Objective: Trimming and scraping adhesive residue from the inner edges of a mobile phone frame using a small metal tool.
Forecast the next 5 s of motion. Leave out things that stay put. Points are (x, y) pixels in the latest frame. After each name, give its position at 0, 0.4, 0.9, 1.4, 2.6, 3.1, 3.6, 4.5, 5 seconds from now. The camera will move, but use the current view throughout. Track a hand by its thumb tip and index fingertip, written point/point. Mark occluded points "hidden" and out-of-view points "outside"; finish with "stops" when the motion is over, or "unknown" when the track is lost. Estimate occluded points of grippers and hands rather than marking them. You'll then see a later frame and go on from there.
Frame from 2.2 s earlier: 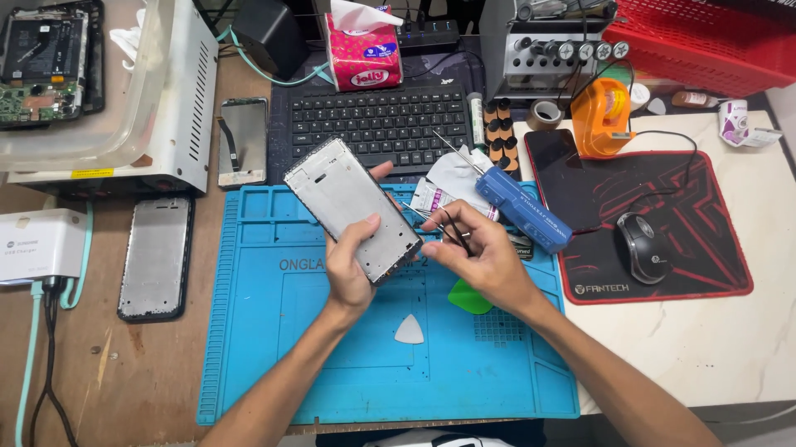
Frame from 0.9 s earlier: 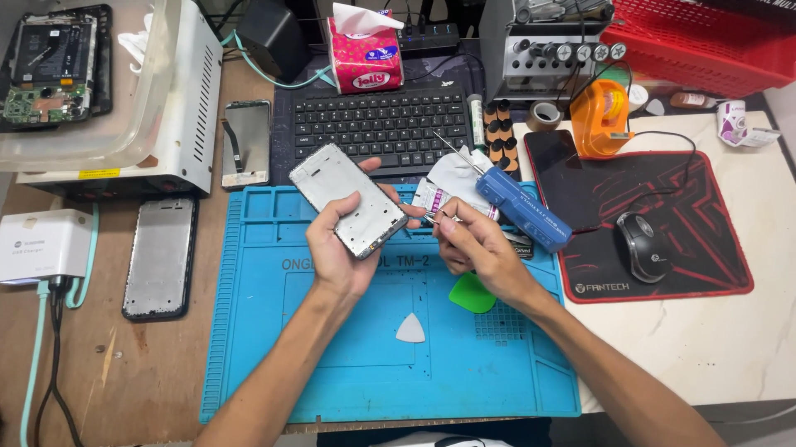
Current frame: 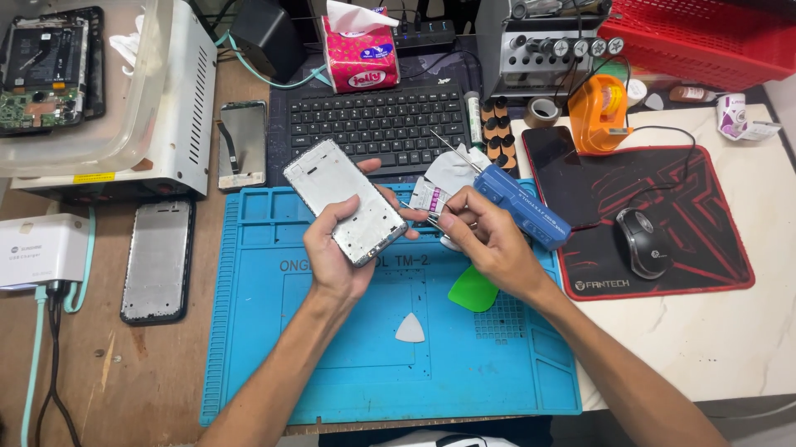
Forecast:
silver phone frame with black rim: (345, 201) (352, 203) (357, 204) (355, 203) (368, 204) (355, 197) (364, 203) stops
small black-handled metal tool: (455, 220) (461, 225) (469, 224) (462, 220) (463, 223) (461, 210) (469, 210) stops
left hand: (356, 203)/(377, 162) (363, 202)/(386, 167) (365, 204)/(392, 171) (361, 201)/(389, 166) (385, 216)/(410, 169) (364, 199)/(394, 160) (369, 205)/(409, 167) (369, 209)/(411, 167) (372, 209)/(418, 172)
right hand: (440, 216)/(441, 224) (447, 225)/(449, 226) (453, 227)/(454, 227) (446, 224)/(438, 213) (440, 212)/(434, 184) (452, 212)/(440, 202) (459, 217)/(445, 203) (460, 215)/(450, 203) (459, 223)/(450, 208)

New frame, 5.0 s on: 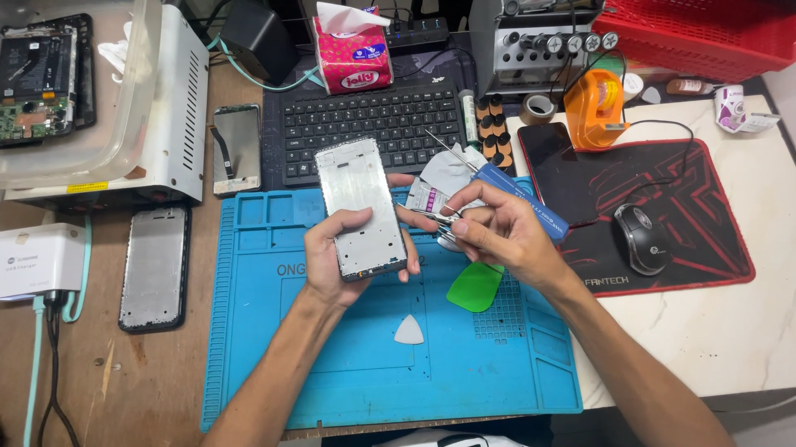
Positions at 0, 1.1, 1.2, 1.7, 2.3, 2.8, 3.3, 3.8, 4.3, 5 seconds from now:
small black-handled metal tool: (463, 216) (483, 213) (486, 209) (487, 209) (463, 222) (458, 212) (463, 209) (470, 210) (463, 201) (449, 230)
left hand: (365, 214)/(412, 175) (375, 223)/(421, 183) (371, 220)/(420, 180) (360, 214)/(404, 171) (363, 216)/(408, 172) (363, 217)/(408, 173) (364, 216)/(411, 176) (371, 219)/(420, 185) (372, 221)/(414, 174) (386, 215)/(393, 173)
right hand: (455, 226)/(445, 211) (445, 225)/(448, 221) (453, 218)/(453, 217) (452, 218)/(442, 204) (462, 220)/(444, 221) (460, 217)/(447, 216) (458, 216)/(453, 215) (468, 217)/(461, 216) (454, 204)/(447, 184) (430, 235)/(434, 227)

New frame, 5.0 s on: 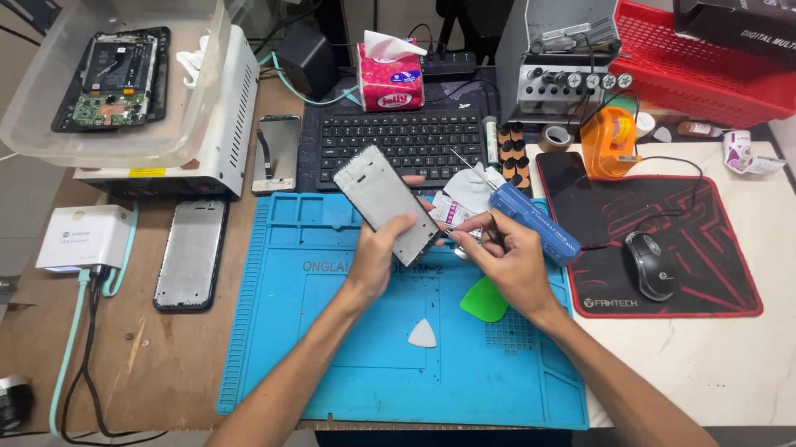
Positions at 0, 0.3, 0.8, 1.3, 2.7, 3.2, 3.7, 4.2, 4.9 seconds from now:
silver phone frame with black rim: (387, 205) (386, 208) (386, 203) (374, 202) (372, 211) (374, 215) (372, 216) (375, 216) (391, 221)
small black-handled metal tool: (470, 236) (465, 236) (461, 222) (457, 232) (459, 244) stops
left hand: (415, 216)/(422, 180) (416, 212)/(417, 176) (418, 207)/(413, 167) (403, 201)/(404, 164) (401, 210)/(405, 180) (400, 213)/(404, 184) (402, 213)/(403, 181) (404, 213)/(404, 182) (424, 224)/(423, 190)
right hand: (452, 240)/(456, 232) (447, 239)/(449, 238) (459, 227)/(453, 210) (449, 233)/(448, 235) stops

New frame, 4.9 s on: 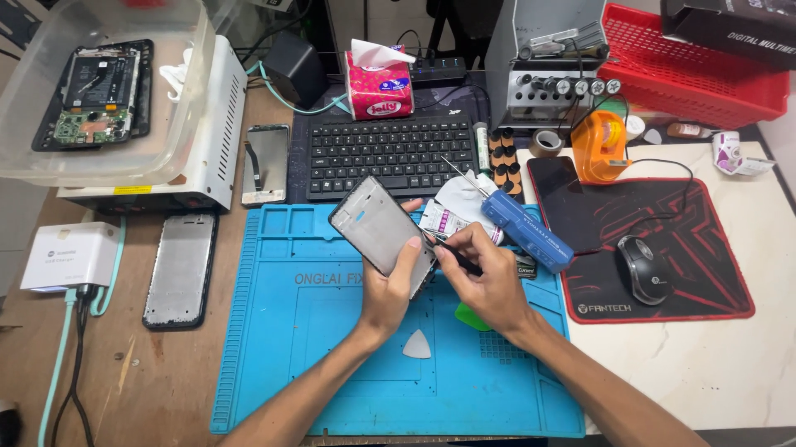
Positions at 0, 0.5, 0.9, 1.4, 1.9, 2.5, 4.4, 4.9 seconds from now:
silver phone frame with black rim: (382, 235) (375, 231) (376, 231) (385, 235) (377, 232) (389, 239) (355, 222) (348, 215)
small black-handled metal tool: (454, 255) (454, 256) (453, 255) (454, 254) (453, 256) (455, 253) (588, 223) hidden
left hand: (414, 237)/(414, 202) (406, 232)/(407, 199) (408, 235)/(411, 201) (419, 239)/(419, 209) (411, 235)/(414, 202) (421, 245)/(418, 212) (390, 225)/(389, 187) (382, 218)/(380, 180)
right hand: (439, 251)/(444, 251) (438, 254)/(445, 253) (437, 252)/(443, 254) (442, 251)/(447, 253) (436, 253)/(443, 254) (440, 251)/(447, 251) (617, 203)/(579, 210) unknown

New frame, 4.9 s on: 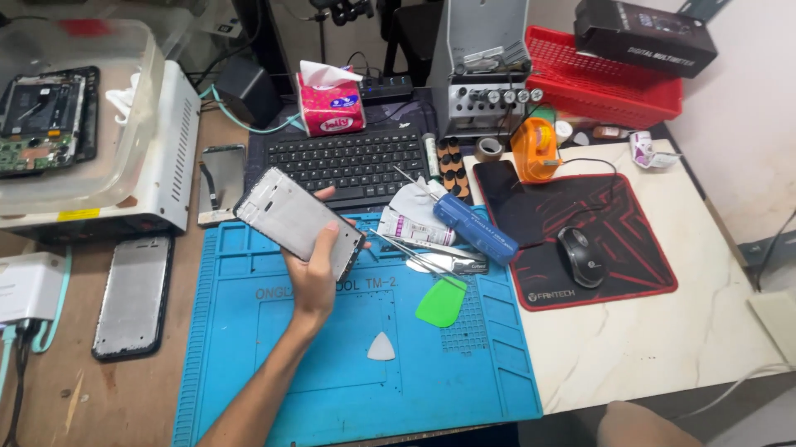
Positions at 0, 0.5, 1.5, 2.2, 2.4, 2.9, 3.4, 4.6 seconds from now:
silver phone frame with black rim: (300, 223) (303, 227) (329, 228) (324, 226) (321, 226) (319, 225) (323, 227) (315, 225)
left hand: (333, 224)/(330, 190) (336, 229)/(334, 195) (341, 221)/(350, 193) (327, 214)/(340, 188) (341, 207)/(337, 193) (346, 205)/(335, 202) (339, 216)/(344, 196) (333, 204)/(329, 202)

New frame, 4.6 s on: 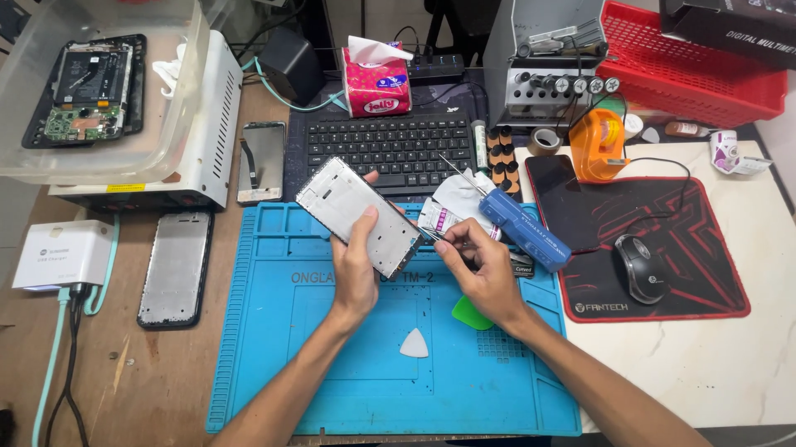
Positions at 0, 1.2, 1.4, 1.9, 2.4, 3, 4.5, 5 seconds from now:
silver phone frame with black rim: (359, 217) (376, 230) (368, 224) (376, 229) (376, 229) (376, 229) (383, 232) (387, 233)
left hand: (381, 197)/(375, 193) (401, 213)/(398, 212) (398, 206)/(392, 205) (401, 212)/(398, 207) (399, 213)/(400, 205) (409, 211)/(399, 209) (402, 225)/(409, 207) (415, 219)/(414, 220)

